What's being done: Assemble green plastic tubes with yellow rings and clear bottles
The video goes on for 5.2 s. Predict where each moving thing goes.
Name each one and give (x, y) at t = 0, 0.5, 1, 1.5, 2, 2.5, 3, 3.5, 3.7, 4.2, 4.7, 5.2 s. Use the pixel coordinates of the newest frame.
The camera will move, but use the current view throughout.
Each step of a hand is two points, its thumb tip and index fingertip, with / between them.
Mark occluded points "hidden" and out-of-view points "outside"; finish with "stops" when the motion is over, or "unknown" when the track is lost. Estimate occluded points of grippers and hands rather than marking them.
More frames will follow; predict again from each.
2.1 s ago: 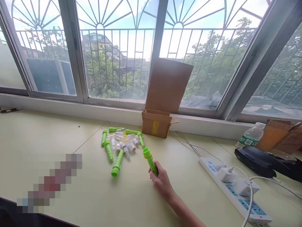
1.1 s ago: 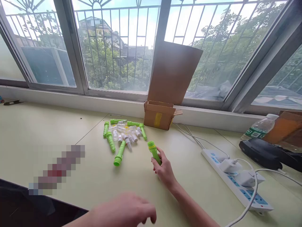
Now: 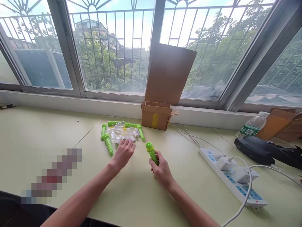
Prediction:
green plastic tube with yellow ring: (153, 155) (153, 157) (152, 158) (152, 158) (152, 158) (152, 158) (162, 159) (166, 159) (166, 159) (165, 160) stops
small clear bottle with white top: hidden (139, 145) (141, 149) (140, 148) (141, 147) (141, 146) (161, 139) (170, 142) (170, 143) (168, 143) (165, 143) (162, 145)
clear plastic dome cap: hidden hidden hidden hidden hidden hidden hidden hidden hidden hidden (135, 132) (154, 126)
left hand: (131, 148)/(133, 148) (134, 142)/(134, 140) (139, 147)/(137, 145) (133, 143)/(132, 140) (115, 138)/(115, 135) (115, 140)/(116, 137) (117, 139)/(116, 137) (118, 140)/(116, 138) (116, 140)/(115, 135) (114, 136)/(112, 133) (131, 137)/(129, 133) (149, 134)/(148, 131)
right hand: (150, 160)/(150, 156) (154, 162)/(150, 155) (150, 160)/(147, 153) (150, 160)/(148, 153) (151, 160)/(148, 154) (150, 159)/(148, 154) (155, 153)/(157, 157) (160, 152)/(162, 163) (160, 152)/(163, 163) (158, 152)/(162, 162) (156, 152)/(160, 161) (154, 154)/(160, 161)

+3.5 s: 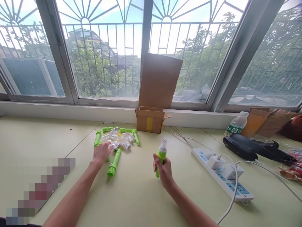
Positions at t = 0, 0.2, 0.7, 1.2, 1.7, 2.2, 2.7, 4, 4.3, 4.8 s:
small clear bottle with white top: (163, 145) (163, 145) (161, 146) (158, 146) (156, 148) (153, 148) (151, 147) stops
clear plastic dome cap: hidden hidden hidden (129, 137) (147, 130) (153, 144) stops
left hand: (112, 146)/(110, 144) (111, 146)/(109, 141) (109, 143)/(107, 140) (125, 142)/(124, 138) (142, 138)/(142, 135) (155, 155)/(151, 143) (153, 156)/(151, 146) stops
right hand: (154, 155)/(157, 166) (154, 155)/(157, 166) (153, 156)/(156, 165) (151, 156)/(155, 164) (149, 157)/(155, 165) (148, 158)/(152, 161) stops

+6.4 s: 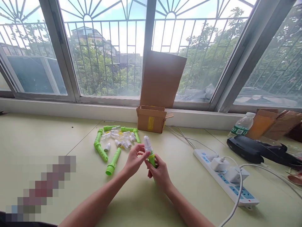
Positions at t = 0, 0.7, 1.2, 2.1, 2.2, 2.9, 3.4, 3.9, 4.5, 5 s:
green plastic tube with yellow ring: (153, 163) (151, 161) (150, 157) (150, 157) (149, 157) (149, 158) (149, 157) (149, 157) (151, 153) (151, 153)
small clear bottle with white top: (149, 148) (146, 147) (140, 147) (138, 147) (138, 147) stops
clear plastic dome cap: (147, 144) (144, 143) (138, 143) (135, 144) (135, 144) (134, 144) (133, 144) (133, 146) stops
left hand: (150, 153)/(148, 148) (148, 151)/(144, 144) (143, 148)/(137, 137) (140, 144)/(137, 142) (140, 144)/(137, 141) (138, 143)/(136, 141) (138, 143)/(136, 141) (136, 142)/(135, 144) stops
right hand: (146, 161)/(148, 162) (146, 160)/(146, 160) (148, 160)/(147, 157) (148, 161)/(149, 158) (148, 161)/(149, 158) (150, 160)/(150, 157) (150, 160)/(149, 158) (151, 161)/(150, 156) (156, 152)/(156, 151) (156, 153)/(157, 149)

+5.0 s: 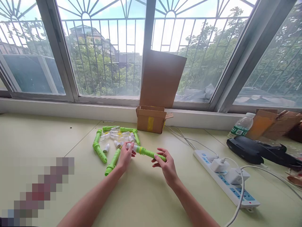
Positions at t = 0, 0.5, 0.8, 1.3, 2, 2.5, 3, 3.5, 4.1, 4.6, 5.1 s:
green plastic tube with yellow ring: (151, 154) (151, 153) (152, 153) (152, 154) (151, 156) (151, 155) (151, 159) (149, 161) (146, 168) (148, 164) (143, 169)
small clear bottle with white top: (135, 148) (135, 147) (136, 148) (136, 149) (136, 149) (135, 150) (136, 151) (135, 154) (136, 155) (137, 154) (135, 156)
clear plastic dome cap: (132, 147) (132, 147) (133, 147) (133, 148) (133, 148) (132, 149) (132, 149) (132, 152) stops
left hand: (135, 142)/(133, 144) (135, 143)/(134, 145) (136, 143)/(134, 145) (136, 144)/(134, 146) (136, 144)/(134, 144) (136, 144)/(135, 145) (137, 144)/(136, 147) (138, 144)/(137, 145) stops
right hand: (156, 154)/(157, 150) (157, 153)/(158, 150) (157, 152)/(158, 150) (158, 153)/(159, 149) (157, 154)/(159, 150) (152, 158)/(153, 153) (154, 156)/(153, 163) (151, 164)/(151, 164) (146, 178)/(152, 176) (151, 169)/(152, 172) (143, 179)/(147, 177)

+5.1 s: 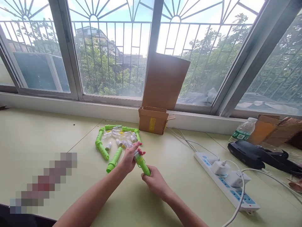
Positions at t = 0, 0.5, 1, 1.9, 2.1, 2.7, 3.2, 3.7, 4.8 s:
green plastic tube with yellow ring: (144, 168) (145, 168) (144, 168) (145, 166) (142, 169) (141, 171) (142, 170) (141, 173) (157, 154)
small clear bottle with white top: (137, 154) (136, 154) (134, 156) (136, 152) hidden hidden hidden hidden (152, 143)
clear plastic dome cap: (135, 152) (136, 152) (133, 153) (134, 150) (133, 154) (133, 151) (134, 153) (132, 154) (151, 141)
left hand: (140, 142)/(141, 144) (138, 141)/(143, 143) (130, 137)/(134, 149) (131, 137)/(137, 146) (134, 137)/(134, 150) (131, 137)/(135, 149) (138, 140)/(135, 153) (137, 141)/(134, 154) (147, 163)/(147, 167)
right hand: (144, 177)/(148, 176) (142, 181)/(147, 179) (148, 175)/(148, 176) (145, 174)/(148, 176) (141, 177)/(145, 178) (136, 181)/(142, 181) (139, 179)/(144, 180) (135, 187)/(141, 186) (158, 161)/(158, 152)

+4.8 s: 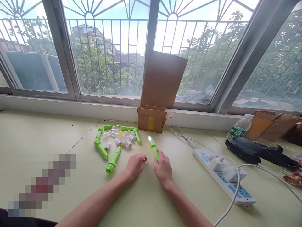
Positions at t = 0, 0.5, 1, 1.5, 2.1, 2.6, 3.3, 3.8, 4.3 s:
green plastic tube with yellow ring: (156, 153) (160, 153) (163, 152) (162, 153) (158, 154) (154, 155) stops
small clear bottle with white top: (151, 141) (156, 142) (160, 142) (156, 143) (156, 143) (154, 142) (151, 142) stops
clear plastic dome cap: (150, 139) (155, 140) (159, 140) (155, 141) (155, 141) (154, 141) (150, 140) stops
right hand: (157, 159)/(157, 150) (162, 158)/(161, 149) (165, 157)/(164, 149) (163, 157)/(163, 150) (158, 156)/(157, 152) (153, 159)/(151, 154) (153, 161)/(150, 155) stops

